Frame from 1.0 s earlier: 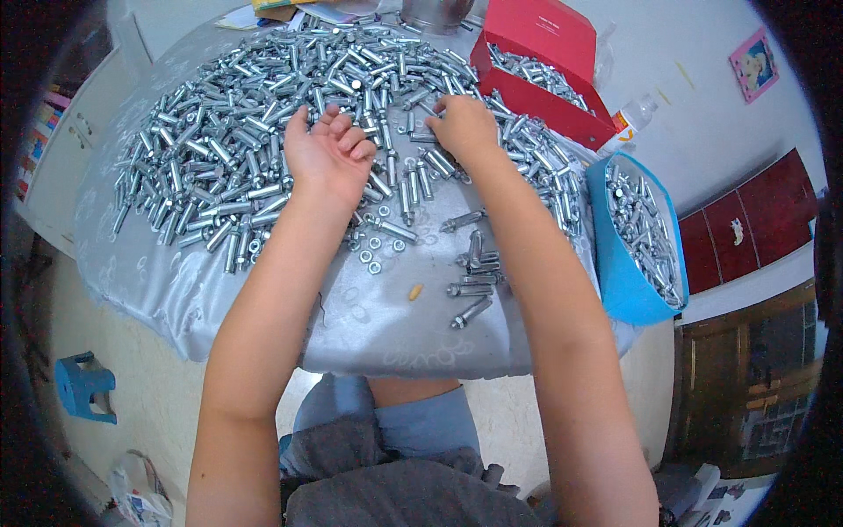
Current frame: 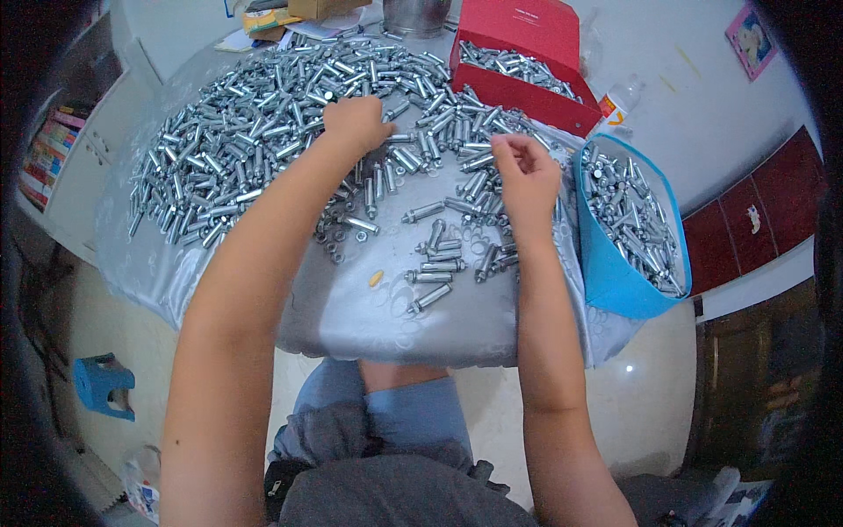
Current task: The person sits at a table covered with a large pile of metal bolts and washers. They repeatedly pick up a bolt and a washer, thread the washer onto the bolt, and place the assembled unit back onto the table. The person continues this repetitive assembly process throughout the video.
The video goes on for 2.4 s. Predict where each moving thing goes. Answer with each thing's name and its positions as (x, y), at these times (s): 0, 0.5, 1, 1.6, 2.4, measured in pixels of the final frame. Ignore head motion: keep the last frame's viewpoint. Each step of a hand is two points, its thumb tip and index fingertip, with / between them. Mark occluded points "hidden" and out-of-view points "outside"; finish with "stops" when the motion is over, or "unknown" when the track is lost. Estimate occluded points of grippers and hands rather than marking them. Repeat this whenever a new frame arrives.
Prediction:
silver threaded bolt: (478, 145) (452, 149) (452, 147) (455, 143) (457, 158)
silver metal bolt sleeve: hidden (394, 117) (417, 128) (428, 131) (447, 158)
left hand: (388, 130)/(369, 125) (393, 114)/(396, 125) (416, 128)/(417, 134) (432, 144)/(424, 131) (436, 160)/(446, 149)
right hand: (496, 141)/(498, 140) (480, 145)/(474, 141) (482, 144)/(471, 142) (480, 145)/(466, 142) (465, 143)/(441, 155)

